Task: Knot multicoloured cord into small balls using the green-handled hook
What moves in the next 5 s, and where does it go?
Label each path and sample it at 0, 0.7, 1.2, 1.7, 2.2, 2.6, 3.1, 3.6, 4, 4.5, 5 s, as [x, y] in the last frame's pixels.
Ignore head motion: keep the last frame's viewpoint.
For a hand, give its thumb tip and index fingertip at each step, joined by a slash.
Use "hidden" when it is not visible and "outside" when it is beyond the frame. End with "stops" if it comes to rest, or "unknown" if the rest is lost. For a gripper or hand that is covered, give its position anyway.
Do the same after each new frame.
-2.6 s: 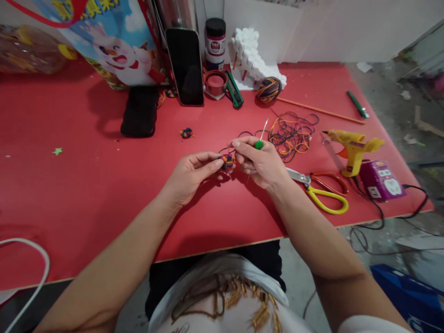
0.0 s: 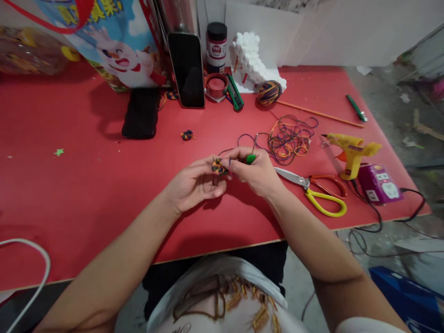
green-handled hook: [251, 158] [274, 150] [248, 152] [220, 179] [242, 148] [229, 118] [230, 114] [204, 123] [224, 130] stops
knotted cord ball with loose tail: [219, 166] [204, 151] [203, 148] [205, 150] [207, 137] [208, 128] [196, 123] [194, 125] [195, 120] stops
small knotted cord ball: [187, 136] [187, 136] [187, 136] [187, 136] [187, 136] [187, 136] [187, 134] [186, 131] [190, 132] [196, 132] [194, 128]
left hand: [223, 169]/[223, 167] [206, 141]/[201, 153] [201, 138]/[198, 150] [201, 144]/[201, 154] [219, 165]/[224, 162] [162, 134]/[167, 131] [191, 133]/[186, 134] [190, 136]/[185, 130] [201, 143]/[194, 142] [203, 139]/[197, 149] [203, 141]/[198, 144]
right hand: [221, 160]/[222, 164] [242, 152]/[235, 151] [220, 154]/[219, 139] [207, 178]/[209, 184] [217, 146]/[222, 159] [205, 124]/[208, 123] [221, 117]/[214, 110] [206, 127]/[191, 123] [196, 134]/[199, 141] [200, 139]/[210, 145] [203, 131]/[213, 147]

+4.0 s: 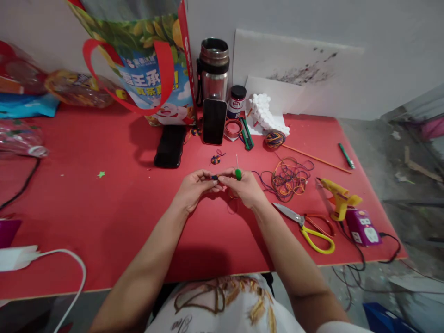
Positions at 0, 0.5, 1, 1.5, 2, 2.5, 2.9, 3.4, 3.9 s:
knotted cord ball with loose tail: [215, 160] [215, 160] [215, 160] [215, 160] [215, 160] [215, 160] [215, 156] [232, 176] [225, 182]
left hand: [220, 183]/[213, 178] [223, 183]/[216, 186] [222, 183]/[215, 180] [221, 182]/[218, 177] [219, 180]/[216, 174] [200, 162]/[204, 157] [218, 162]/[215, 158] [232, 177]/[227, 173] [223, 181]/[221, 181]
right hand: [218, 177]/[217, 178] [220, 181]/[226, 183] [223, 176]/[228, 185] [221, 178]/[229, 185] [221, 180]/[224, 181] [226, 177]/[227, 175] [226, 176]/[229, 175] [229, 174]/[233, 176] [227, 179]/[232, 182]

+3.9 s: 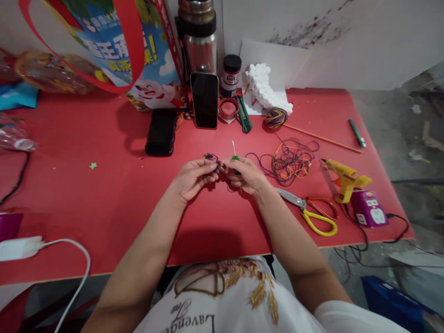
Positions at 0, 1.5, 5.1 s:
green-handled hook: [235, 159] [248, 153] [209, 174]
knotted cord ball with loose tail: [219, 166] [217, 142] [213, 139]
left hand: [219, 167]/[216, 166] [216, 143]/[217, 138] [179, 159]/[178, 151]
right hand: [220, 163]/[227, 167] [232, 154]/[234, 152] [210, 177]/[202, 171]

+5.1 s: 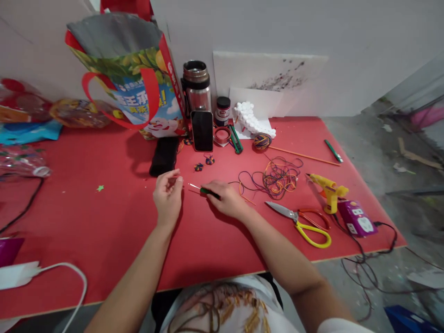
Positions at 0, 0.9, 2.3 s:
smartphone with light-edged case: [203, 131] [194, 132] [176, 131]
left hand: [179, 179]/[178, 172] [166, 170]/[164, 166] [170, 173]/[172, 168]
right hand: [207, 194]/[199, 189] [201, 127]/[202, 134] [189, 110]/[207, 87]

